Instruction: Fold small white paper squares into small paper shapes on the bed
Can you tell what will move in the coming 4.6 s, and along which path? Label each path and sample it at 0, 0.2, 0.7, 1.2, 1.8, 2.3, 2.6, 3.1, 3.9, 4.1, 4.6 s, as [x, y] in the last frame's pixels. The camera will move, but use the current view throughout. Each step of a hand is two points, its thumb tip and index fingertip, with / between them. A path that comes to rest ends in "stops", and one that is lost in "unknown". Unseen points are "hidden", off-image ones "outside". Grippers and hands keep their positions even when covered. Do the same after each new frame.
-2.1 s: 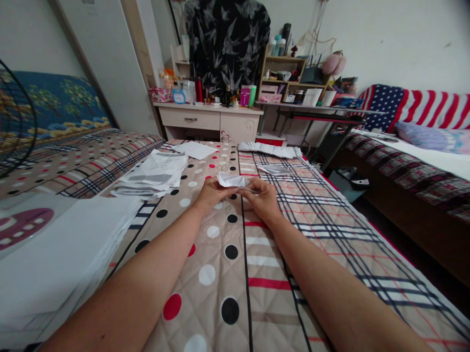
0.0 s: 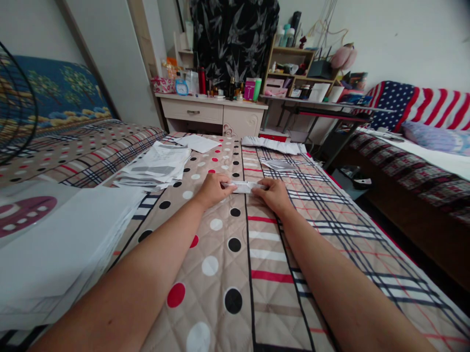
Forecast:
small folded white paper shape: [243, 187] [243, 186] [241, 186] [244, 183] [240, 187] [241, 184] [241, 169] [252, 175] [242, 183] [243, 185] [243, 188]
left hand: [236, 188]/[232, 190] [236, 185]/[231, 189] [235, 184]/[232, 179] [242, 182]/[239, 180] [234, 169]/[231, 177] [245, 179]/[238, 188] [230, 167]/[231, 176] unknown
right hand: [254, 190]/[255, 192] [252, 188]/[255, 192] [247, 190]/[252, 187] [249, 185]/[252, 187] [242, 186]/[244, 190] [243, 184]/[245, 188] [245, 178]/[248, 172] [248, 176]/[248, 176] [248, 180]/[246, 179] [250, 180]/[248, 182] [250, 180]/[251, 187]

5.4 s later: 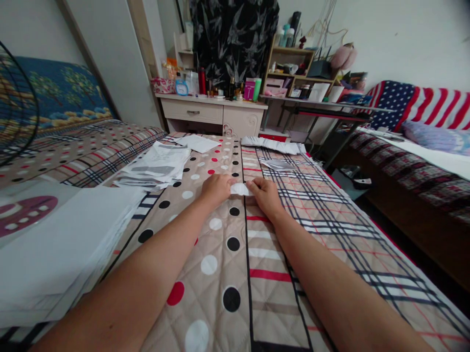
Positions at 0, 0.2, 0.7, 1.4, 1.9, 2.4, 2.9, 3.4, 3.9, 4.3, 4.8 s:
small folded white paper shape: [239, 189] [241, 189] [242, 183] [237, 186] [242, 192] [238, 193] [241, 185] [241, 184] [241, 184] [259, 172] [278, 164]
left hand: [232, 181]/[232, 185] [237, 181]/[235, 186] [239, 184]/[240, 181] [229, 175]/[230, 176] [230, 185]/[233, 191] [228, 184]/[231, 182] [227, 182]/[230, 179] [236, 187]/[233, 179] [236, 188]/[234, 180] [235, 180]/[238, 174] [233, 182]/[238, 179]
right hand: [248, 182]/[252, 193] [248, 182]/[247, 184] [246, 180]/[246, 184] [249, 183]/[245, 180] [250, 184]/[250, 190] [248, 184]/[250, 185] [259, 183]/[253, 181] [254, 186]/[253, 186] [257, 188]/[252, 187] [279, 174]/[275, 173] [296, 165]/[293, 165]

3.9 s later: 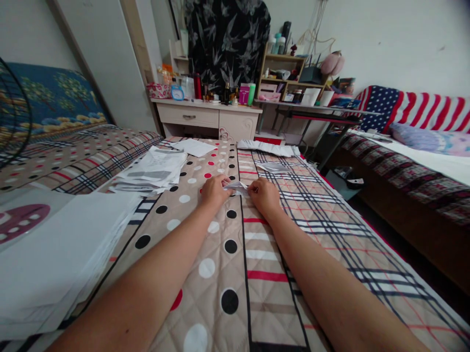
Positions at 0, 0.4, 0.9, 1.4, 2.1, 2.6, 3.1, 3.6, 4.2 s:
small folded white paper shape: [238, 187] [255, 175] [273, 167] stops
white paper sheet with printed side: hidden hidden hidden hidden outside outside outside [38, 255] [130, 223]
left hand: [233, 191]/[231, 183] [232, 183]/[234, 177] [230, 185]/[234, 182] [229, 186]/[235, 183] [233, 192]/[237, 188] [215, 266]/[227, 247] [79, 287]/[81, 239] unknown
right hand: [253, 191]/[249, 190] [274, 177]/[271, 176] [291, 168]/[288, 168] [289, 170]/[286, 169] [248, 185]/[251, 174] [242, 198]/[243, 192] [242, 198]/[242, 192] [243, 197]/[243, 192] [224, 215]/[221, 188]

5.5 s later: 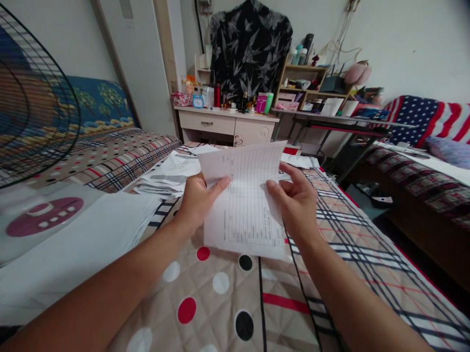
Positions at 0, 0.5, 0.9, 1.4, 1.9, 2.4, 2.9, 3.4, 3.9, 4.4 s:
white paper sheet with printed side: [245, 198] [236, 213] [239, 207] [243, 199] [243, 200] [244, 196] [247, 197] [244, 206] [247, 212] [250, 212]
left hand: [231, 182]/[228, 177] [230, 202]/[225, 197] [228, 204]/[224, 185] [233, 204]/[228, 200] [228, 203]/[223, 201] [230, 202]/[226, 202] [228, 197]/[224, 207] [227, 197]/[225, 196] [227, 198]/[225, 199] [226, 198]/[221, 199]
right hand: [268, 184]/[271, 169] [258, 209]/[249, 202] [253, 217]/[251, 218] [257, 206]/[264, 213] [258, 205]/[264, 208] [257, 201]/[259, 200] [263, 197]/[264, 205] [262, 199]/[268, 207] [262, 199]/[265, 203] [265, 197]/[271, 202]

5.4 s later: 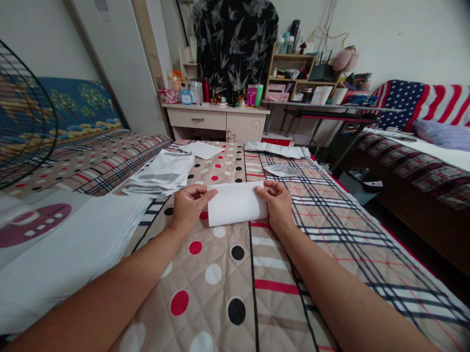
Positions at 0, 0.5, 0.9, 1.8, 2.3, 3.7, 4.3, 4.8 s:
white paper sheet with printed side: [237, 203] [237, 203] [235, 203] [235, 204] [235, 203] [243, 213] [243, 215] [238, 215]
left hand: [216, 191]/[211, 193] [216, 191]/[212, 192] [214, 189]/[211, 191] [214, 189]/[210, 194] [213, 189]/[209, 192] [235, 205]/[230, 203] [235, 209]/[235, 205] unknown
right hand: [256, 187]/[264, 184] [256, 187]/[264, 182] [256, 188]/[262, 184] [254, 188]/[262, 185] [256, 187]/[263, 182] [251, 201]/[253, 194] [253, 201]/[255, 194] [214, 178]/[220, 173]

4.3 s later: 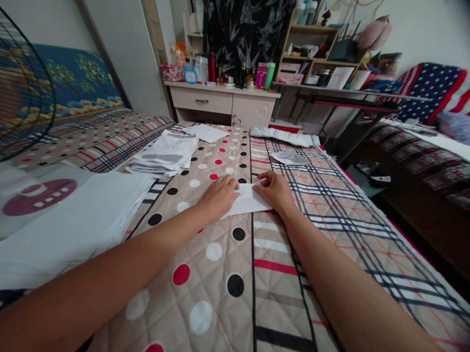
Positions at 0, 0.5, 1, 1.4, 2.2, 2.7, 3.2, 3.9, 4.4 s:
white paper sheet with printed side: [247, 199] [243, 197] [241, 201] [236, 199] stops
right hand: [257, 187]/[259, 180] [219, 160]/[225, 156] [231, 174]/[242, 164] [254, 189]/[260, 172] [232, 186]/[234, 170] [247, 197]/[251, 179] unknown

